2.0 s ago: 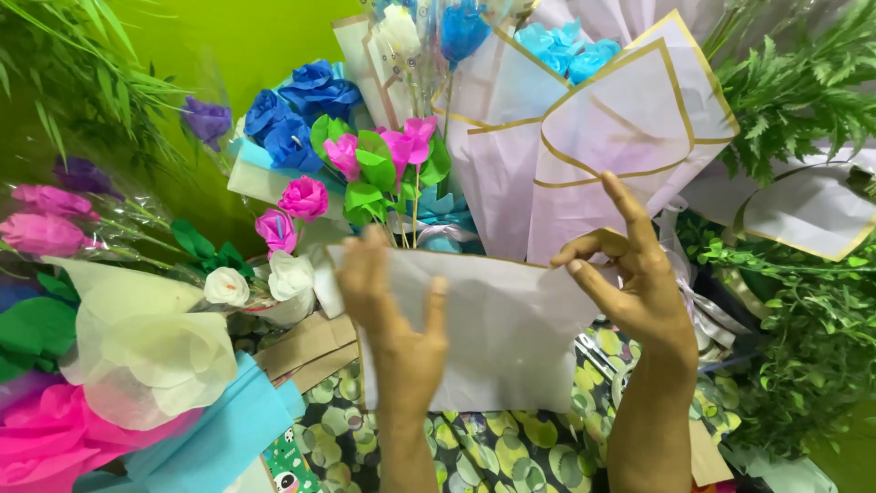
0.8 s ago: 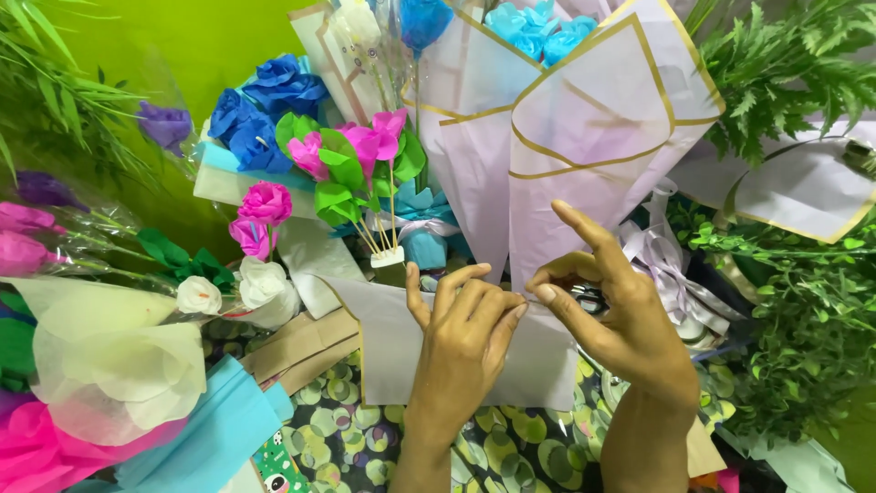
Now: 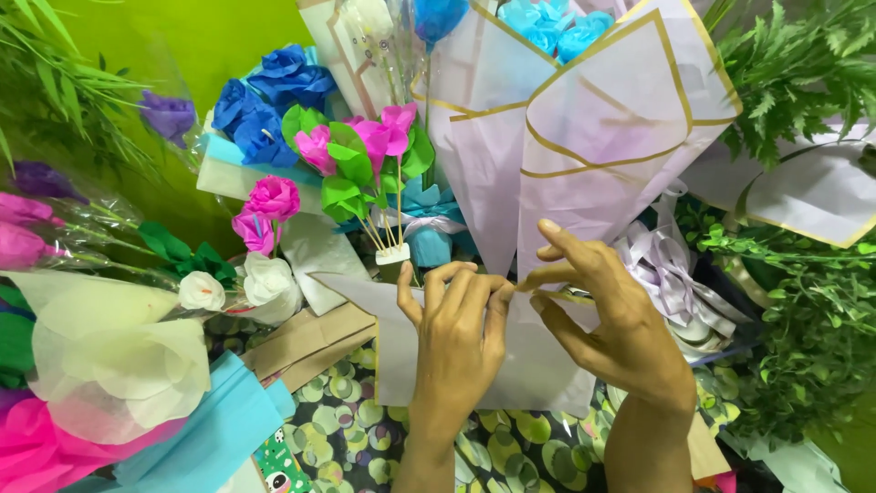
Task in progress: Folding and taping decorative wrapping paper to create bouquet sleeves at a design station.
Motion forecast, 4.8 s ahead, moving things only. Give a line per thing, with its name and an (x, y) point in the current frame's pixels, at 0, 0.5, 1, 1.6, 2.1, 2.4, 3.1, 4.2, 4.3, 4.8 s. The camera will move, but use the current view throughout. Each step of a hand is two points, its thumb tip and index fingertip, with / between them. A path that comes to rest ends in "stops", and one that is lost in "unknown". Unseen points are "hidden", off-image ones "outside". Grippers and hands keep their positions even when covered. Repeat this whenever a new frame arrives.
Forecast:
flat translucent lilac wrapping sheet with gold border: (479, 346) (478, 344) (471, 348) (481, 349) (471, 320) stops
left hand: (509, 293)/(507, 296) (513, 299)/(518, 290) (500, 299)/(508, 298) (503, 315)/(512, 319) (489, 305)/(507, 291) (500, 307)/(519, 286) (514, 305)/(514, 300) (632, 320)/(627, 272) (616, 320)/(621, 282) (493, 321)/(507, 304)
right hand: (535, 301)/(546, 228) (538, 295)/(551, 209) (528, 282)/(548, 203) (534, 260)/(559, 186) (538, 285)/(571, 210) (525, 294)/(546, 216) (521, 314)/(560, 220) (685, 254)/(747, 194) (701, 249)/(767, 193) (712, 249)/(763, 202)

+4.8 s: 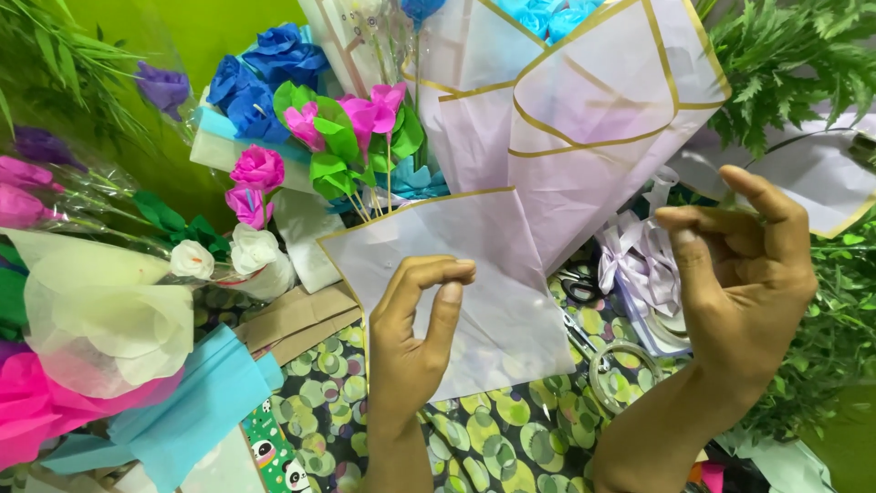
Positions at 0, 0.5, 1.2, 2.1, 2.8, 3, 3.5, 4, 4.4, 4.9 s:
flat translucent lilac wrapping sheet with gold border: (452, 294) (452, 294) (451, 302) (448, 309) (452, 335) (447, 346) (464, 371) (464, 407) (470, 407) (475, 407)
lilac paper cone sleeve with gold trim: (583, 137) (583, 137) (583, 137) (583, 137) (583, 137) (568, 135) (517, 168) (412, 372) (412, 372) (412, 356)
left hand: (455, 284)/(471, 269) (416, 233)/(427, 215) (414, 224)/(428, 219) (399, 222)/(416, 216) (400, 220)/(407, 216) (415, 234)/(418, 232) (390, 266)/(399, 258) (274, 268)/(300, 271) (466, 395)/(479, 352) (469, 377)/(487, 352)
right hand: (678, 224)/(727, 176) (681, 221)/(740, 168) (701, 222)/(739, 164) (637, 228)/(710, 153) (573, 199)/(679, 145) (572, 200)/(674, 148) (565, 193)/(689, 112) (443, 297)/(439, 235) (466, 290)/(458, 242) (493, 344)/(475, 332)

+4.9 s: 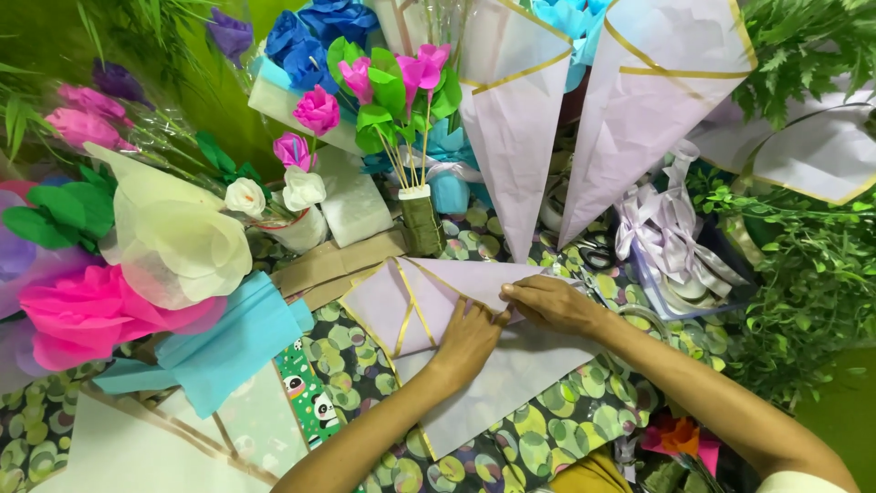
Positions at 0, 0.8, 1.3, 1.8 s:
left hand: (489, 334)/(507, 312) (473, 340)/(488, 299) stops
right hand: (516, 300)/(501, 285) (515, 321)/(498, 286) (564, 304)/(555, 242) (597, 319)/(575, 260)

